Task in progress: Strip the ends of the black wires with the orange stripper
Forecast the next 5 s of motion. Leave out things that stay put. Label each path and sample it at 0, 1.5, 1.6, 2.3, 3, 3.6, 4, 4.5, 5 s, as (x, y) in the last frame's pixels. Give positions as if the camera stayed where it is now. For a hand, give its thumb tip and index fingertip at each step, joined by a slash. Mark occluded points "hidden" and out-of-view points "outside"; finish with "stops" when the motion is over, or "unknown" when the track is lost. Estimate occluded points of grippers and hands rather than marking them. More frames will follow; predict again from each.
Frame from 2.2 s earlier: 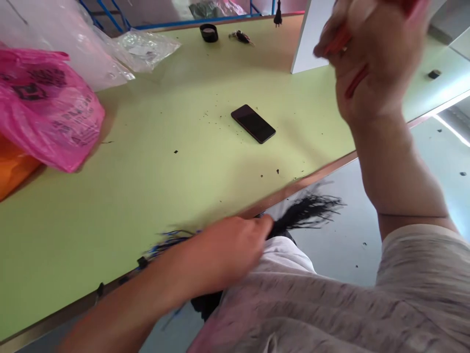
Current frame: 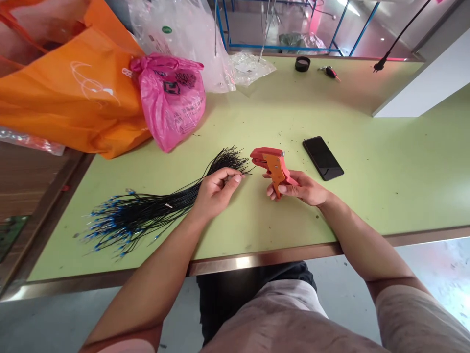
orange wire stripper: (275, 169) (376, 206) (416, 198) (268, 180) (264, 183) stops
single black wire: (236, 176) hidden (246, 182) (231, 174) stops
right hand: (277, 190)/(267, 181) (359, 218)/(365, 211) (378, 209)/(382, 202) (272, 201)/(255, 193) (266, 204)/(255, 203) (261, 206)/(262, 211) (260, 208)/(263, 212) (261, 204)/(270, 211) (266, 213)/(257, 209)

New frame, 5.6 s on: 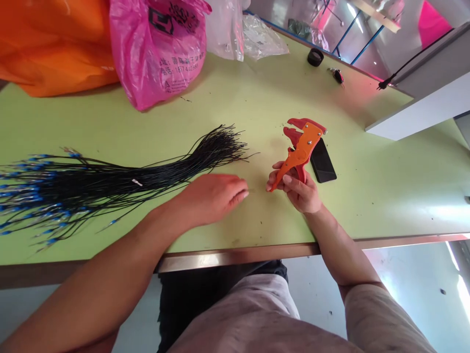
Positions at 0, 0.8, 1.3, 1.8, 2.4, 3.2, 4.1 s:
orange wire stripper: (302, 150) (290, 149) (278, 162) (263, 178) stops
single black wire: (244, 191) (229, 219) stops
left hand: (246, 192)/(240, 198) (236, 199)/(237, 196) (233, 172)/(232, 169) (233, 170)/(229, 173) (230, 171)/(230, 174) (234, 170)/(230, 174) (230, 173)/(226, 180)
right hand: (284, 177)/(275, 168) (276, 176)/(269, 167) (273, 193)/(264, 184) (266, 214)/(254, 203) (259, 210)/(255, 208) (260, 213)/(255, 207) (259, 212)/(258, 211)

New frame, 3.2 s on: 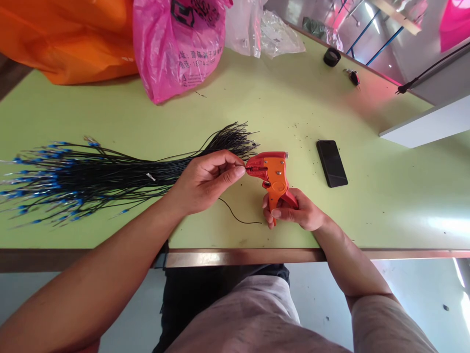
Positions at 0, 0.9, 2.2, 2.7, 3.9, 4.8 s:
orange wire stripper: (275, 179) (275, 181) (303, 158) (301, 157) (296, 159) (295, 160)
single black wire: (241, 168) (240, 171) (244, 193) (241, 207) stops
single black wire: hidden hidden hidden (237, 167) (227, 171) (251, 190)
left hand: (248, 170)/(242, 173) (244, 173)/(239, 179) (253, 196)/(252, 193) (240, 171)/(239, 171) (222, 174)/(222, 177) (253, 193)/(250, 191)
right hand: (271, 216)/(266, 209) (270, 214)/(269, 213) (289, 189)/(278, 178) (287, 187)/(276, 177) (283, 191)/(274, 179) (286, 191)/(274, 179)

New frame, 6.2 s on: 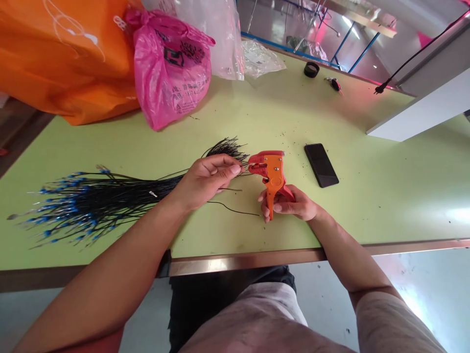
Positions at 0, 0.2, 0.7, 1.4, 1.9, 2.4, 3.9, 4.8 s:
orange wire stripper: (272, 176) (271, 178) (268, 181) (267, 178) (289, 160) (295, 157) (274, 172) (270, 176)
single black wire: (238, 168) (237, 170) (238, 173) (236, 174) (242, 175) (261, 228) (237, 204) (237, 204)
left hand: (242, 170)/(239, 173) (241, 171)/(237, 174) (240, 173)/(236, 178) (242, 175)/(236, 179) (243, 175)/(241, 180) (259, 232)/(264, 237) (240, 172)/(242, 169) (240, 171)/(241, 172)
right hand: (274, 210)/(261, 201) (273, 212)/(260, 203) (268, 214)/(260, 208) (261, 204)/(275, 211) (281, 186)/(269, 181) (283, 181)/(273, 174) (275, 203)/(264, 196) (272, 209)/(260, 201)

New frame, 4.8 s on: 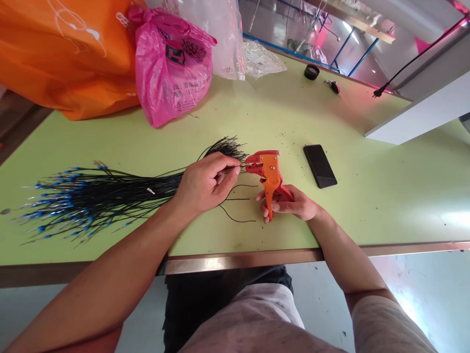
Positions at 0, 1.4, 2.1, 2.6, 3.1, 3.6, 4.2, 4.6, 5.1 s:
orange wire stripper: (269, 176) (268, 178) (269, 175) (270, 176) (278, 192) (308, 155) (293, 161) (283, 168) (274, 175)
single black wire: (238, 166) (238, 168) (238, 171) (238, 168) (240, 170) (252, 223) (242, 211) stops
left hand: (239, 170)/(240, 171) (239, 171)/(243, 174) (238, 172)/(240, 178) (239, 170)/(241, 173) (242, 176)/(243, 177) (257, 227)/(263, 225) (237, 174)/(237, 175) (243, 173)/(243, 171) (243, 169)/(240, 168)
right hand: (271, 209)/(259, 200) (266, 208)/(263, 207) (261, 203)/(277, 212) (277, 209)/(260, 203) (302, 222)/(270, 217) (303, 189)/(281, 178) (287, 192)/(272, 183) (282, 199)/(267, 189) (277, 208)/(263, 198)

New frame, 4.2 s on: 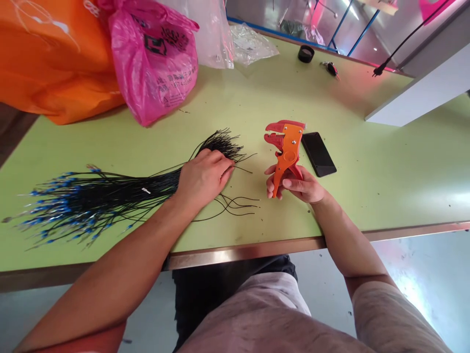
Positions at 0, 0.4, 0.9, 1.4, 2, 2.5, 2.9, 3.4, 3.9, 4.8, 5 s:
orange wire stripper: (288, 150) (277, 158) (269, 166) (265, 169) (264, 170) (263, 169) (265, 166) (296, 142) (290, 144) (287, 147) (279, 153)
single black wire: (234, 165) (236, 162) (234, 160) (235, 162) (233, 162) (232, 165) (230, 160) (252, 214) (218, 231) stops
single black wire: hidden hidden hidden hidden hidden hidden hidden hidden (233, 163) (237, 165) (241, 170)
left hand: (232, 167)/(233, 168) (237, 166)/(237, 164) (236, 162)/(234, 161) (237, 163)/(236, 164) (235, 164)/(234, 165) (235, 166)/(231, 170) (234, 162)/(230, 166) (261, 223)/(269, 211) (233, 169)/(234, 168) (236, 170)/(238, 162) (240, 174)/(243, 168)
right hand: (282, 182)/(268, 175) (279, 190)/(264, 181) (273, 199)/(260, 190) (269, 202)/(258, 195) (261, 197)/(262, 198) (258, 198)/(270, 203) (264, 198)/(261, 196) (284, 168)/(274, 162) (278, 170)/(270, 164) (277, 174)/(269, 167) (271, 184)/(264, 174)

